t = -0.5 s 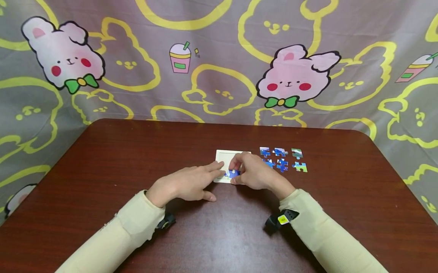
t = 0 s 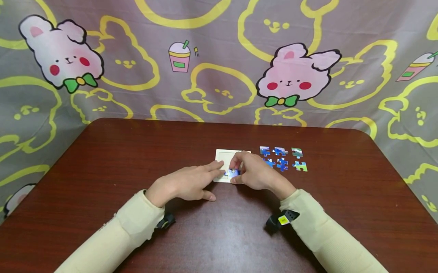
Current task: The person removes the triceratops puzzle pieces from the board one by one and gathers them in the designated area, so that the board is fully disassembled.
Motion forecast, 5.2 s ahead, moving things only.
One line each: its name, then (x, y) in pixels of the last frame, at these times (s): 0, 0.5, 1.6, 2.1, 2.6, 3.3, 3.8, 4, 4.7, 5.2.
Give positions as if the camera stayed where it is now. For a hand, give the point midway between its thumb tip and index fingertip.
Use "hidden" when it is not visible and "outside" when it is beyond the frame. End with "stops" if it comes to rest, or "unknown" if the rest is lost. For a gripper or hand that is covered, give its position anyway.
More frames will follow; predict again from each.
mostly blue puzzle piece: (233, 173) (233, 173) (234, 173) (234, 173) (235, 169) (251, 159) (283, 170) (288, 178) (285, 180) hidden
right hand: (231, 176) (230, 176) (230, 177) (230, 177) (232, 172) (251, 160) (281, 171) (286, 179) (285, 179) (253, 174)

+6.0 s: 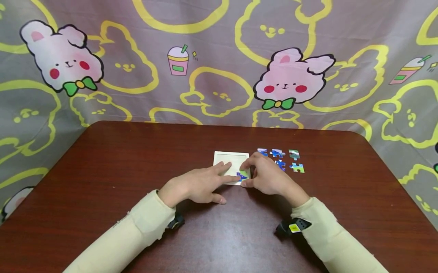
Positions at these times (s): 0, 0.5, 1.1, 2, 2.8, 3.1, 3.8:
green and blue corner puzzle piece: (242, 175) (242, 175) (243, 174) (261, 167) (301, 178) (303, 182) (302, 184)
right hand: (241, 178) (241, 178) (242, 177) (260, 168) (300, 179) (302, 184) (300, 185)

